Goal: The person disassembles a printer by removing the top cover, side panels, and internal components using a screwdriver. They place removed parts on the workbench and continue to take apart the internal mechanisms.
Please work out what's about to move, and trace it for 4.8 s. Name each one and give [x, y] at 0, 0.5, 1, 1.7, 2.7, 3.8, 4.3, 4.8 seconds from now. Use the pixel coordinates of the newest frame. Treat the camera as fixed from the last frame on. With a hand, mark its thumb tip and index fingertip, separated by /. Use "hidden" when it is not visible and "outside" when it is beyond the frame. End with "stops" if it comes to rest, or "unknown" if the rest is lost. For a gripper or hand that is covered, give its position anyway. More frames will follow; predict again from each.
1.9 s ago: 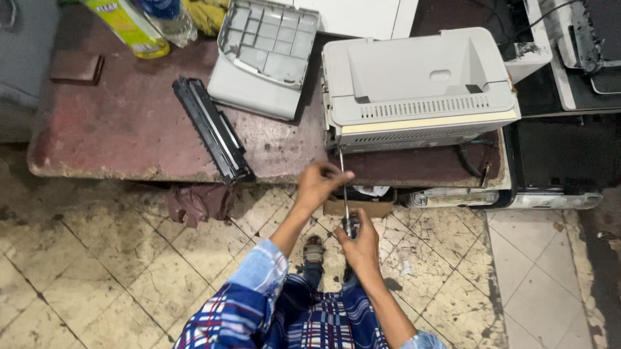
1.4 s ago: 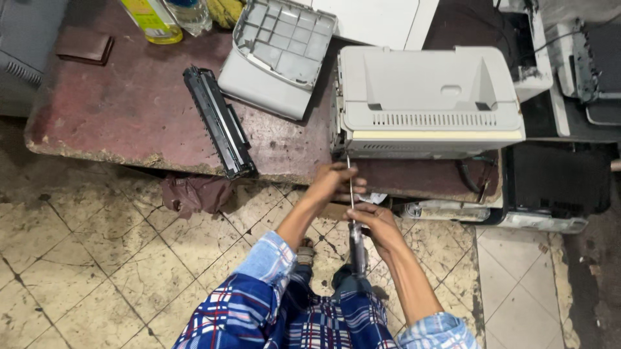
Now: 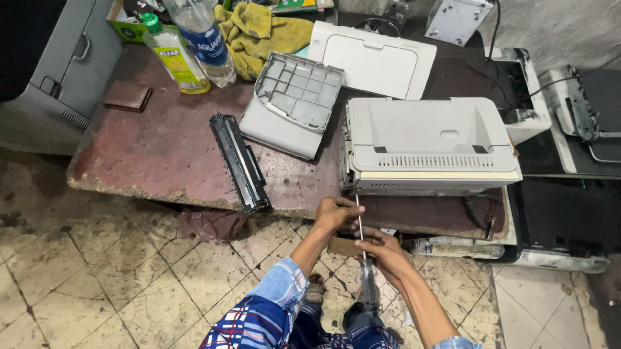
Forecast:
long screwdriver with dark clear handle: [365, 254] [346, 260] [364, 264] [496, 275] [466, 152] hidden hidden hidden
small brown-handled screwdriver: [489, 227] [489, 227] [489, 227] [481, 239] [489, 242] [471, 226] [462, 225] [452, 219]
left hand: [361, 210]/[357, 209] [346, 204]/[354, 198] [348, 196]/[356, 194] [481, 222]/[472, 227] [494, 243]/[477, 249] [421, 202]/[420, 198] [417, 200]/[420, 198] [380, 202]/[383, 199]
right hand: [359, 243]/[356, 232] [353, 243]/[347, 237] [357, 240]/[351, 236] [497, 253]/[488, 248] [475, 159]/[471, 153] [457, 224]/[451, 218] [453, 220]/[447, 214] [446, 213]/[439, 217]

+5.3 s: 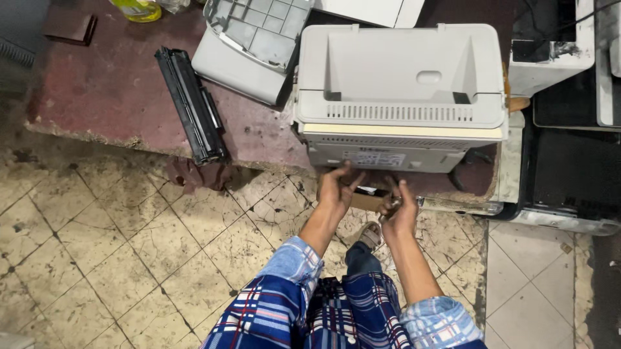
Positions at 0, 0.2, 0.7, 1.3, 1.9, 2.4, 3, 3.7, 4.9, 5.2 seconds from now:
laser printer body: [401, 95] [401, 95] [401, 95] [401, 95] [394, 109] [371, 103] [371, 92] [352, 111] [351, 134] [365, 125]
grey printer top cover with vents: [401, 80] [401, 80] [401, 80] [401, 80] [395, 98] [371, 96] [371, 84] [351, 106] [361, 132] [368, 123]
beige printer panel with label: [386, 158] [387, 169] [404, 148] outside [371, 18] outside stops
small brown-handled screwdriver: [392, 197] [400, 203] [432, 212] [536, 55] [514, 10] [486, 22] [485, 92] [484, 161] hidden hidden
left hand: [347, 167]/[345, 158] [352, 182]/[354, 176] [355, 173]/[352, 153] outside outside [298, 111]/[272, 134] [331, 101]/[278, 117] [358, 162]/[389, 129] [339, 94]/[314, 28] [373, 82]/[403, 15]
right hand: [404, 184]/[401, 182] [413, 187]/[404, 186] [462, 177]/[450, 172] [496, 70]/[490, 64] [479, 36]/[482, 21] [468, 29]/[458, 35] [471, 147]/[482, 144] [479, 166]/[488, 153] [405, 215]/[410, 202] [346, 228]/[372, 195]

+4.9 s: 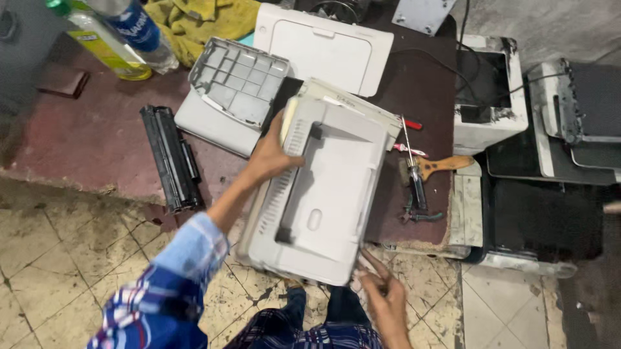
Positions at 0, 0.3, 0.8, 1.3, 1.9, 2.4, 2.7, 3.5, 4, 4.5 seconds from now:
laser printer body: [315, 192] [327, 185] [331, 170] [327, 167] [334, 175] stops
grey printer top cover with vents: [325, 189] [330, 182] [337, 164] [329, 159] [337, 122] [331, 111] [328, 114] [337, 102] stops
small brown-handled screwdriver: hidden hidden hidden hidden [447, 88] [431, 64] [461, 168] [465, 150] [463, 142] [435, 147]
left hand: [301, 160]/[280, 107] [331, 150]/[353, 98] [356, 142]/[391, 108] [308, 218]/[334, 181] [295, 102]/[281, 68] [247, 104]/[234, 99] [252, 105]/[248, 97] [255, 97]/[261, 92] [259, 98]/[261, 106] [258, 98]/[261, 108]
right hand: [363, 268]/[370, 254] [306, 284]/[333, 249] [261, 262]/[304, 223] [390, 217]/[389, 183] [418, 96]/[420, 87] [427, 70]/[422, 73] [469, 145]/[448, 130] [442, 133]/[444, 130] [434, 132]/[439, 129] [423, 133]/[425, 132]

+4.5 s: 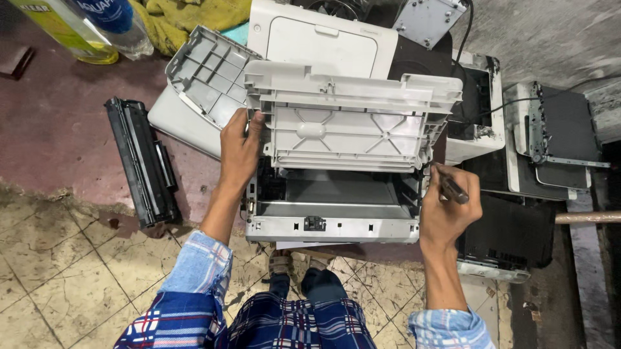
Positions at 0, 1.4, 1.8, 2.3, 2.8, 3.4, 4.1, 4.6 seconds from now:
grey printer top cover with vents: [347, 116] [361, 134] [399, 67] [369, 60] [326, 27] [298, 37] stops
beige printer panel with label: [367, 114] [367, 114] [367, 114] [367, 114] [367, 114] [367, 114] [367, 123] [387, 22]
small brown-handled screwdriver: [449, 184] [495, 166] [567, 138] [528, 64] [454, 30] [401, 24] [432, 113] [492, 5]
left hand: [262, 111]/[261, 119] [267, 121]/[269, 95] [263, 47]/[281, 59] [275, 58]/[271, 16] [251, 14]/outside [240, 30]/[234, 17] [228, 29]/[217, 6] [339, 144]/[362, 108]
right hand: [438, 168]/[440, 167] [476, 138]/[456, 124] [533, 102]/[523, 79] [491, 53]/[476, 45] [423, 26]/[424, 13] [387, 20]/[389, 13] [421, 118]/[422, 111] [473, 0]/outside

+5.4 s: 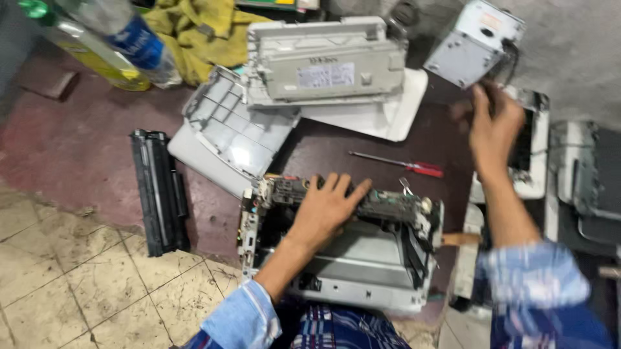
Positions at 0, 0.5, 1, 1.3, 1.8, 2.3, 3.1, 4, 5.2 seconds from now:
long screwdriver with dark clear handle: hidden hidden hidden hidden hidden hidden [410, 311] outside outside
small brown-handled screwdriver: [488, 99] [456, 202] [433, 277] [458, 265] hidden hidden hidden hidden hidden
left hand: [348, 217]/[368, 178] [347, 218]/[367, 183] [370, 308]/[361, 278] [368, 294]/[360, 279] [364, 293]/[359, 284] [365, 295]/[360, 289] [357, 302]/[355, 294] [405, 323]/[415, 319] [406, 319]/[393, 284]
right hand: [478, 96]/[471, 96] [427, 273]/[437, 277] [430, 281]/[435, 268] [450, 260]/[451, 255] [417, 302]/[427, 283] [414, 291]/[425, 261] [424, 309]/[421, 296] outside outside

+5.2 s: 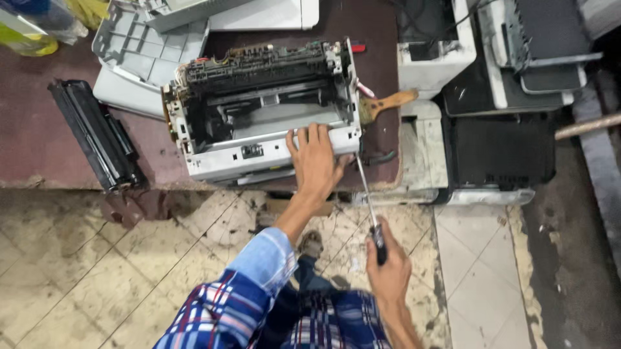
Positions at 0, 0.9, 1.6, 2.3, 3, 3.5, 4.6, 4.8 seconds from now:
long screwdriver with dark clear handle: [374, 215] [384, 237] [384, 235] [378, 240] [399, 241] [446, 274] [447, 196] [426, 168]
left hand: [349, 164]/[325, 134] [376, 192]/[383, 193] [374, 178]/[375, 180] [360, 179]/[372, 177] [359, 171]/[368, 172] [380, 169]/[390, 166] [382, 164]/[388, 163] [380, 160]/[385, 159]
right hand: [372, 248]/[383, 228] [379, 225]/[370, 227] [374, 219]/[370, 212] [379, 220]/[366, 221] [390, 224]/[387, 223] [447, 253]/[437, 253] [515, 188]/[495, 167] [518, 189]/[481, 162]

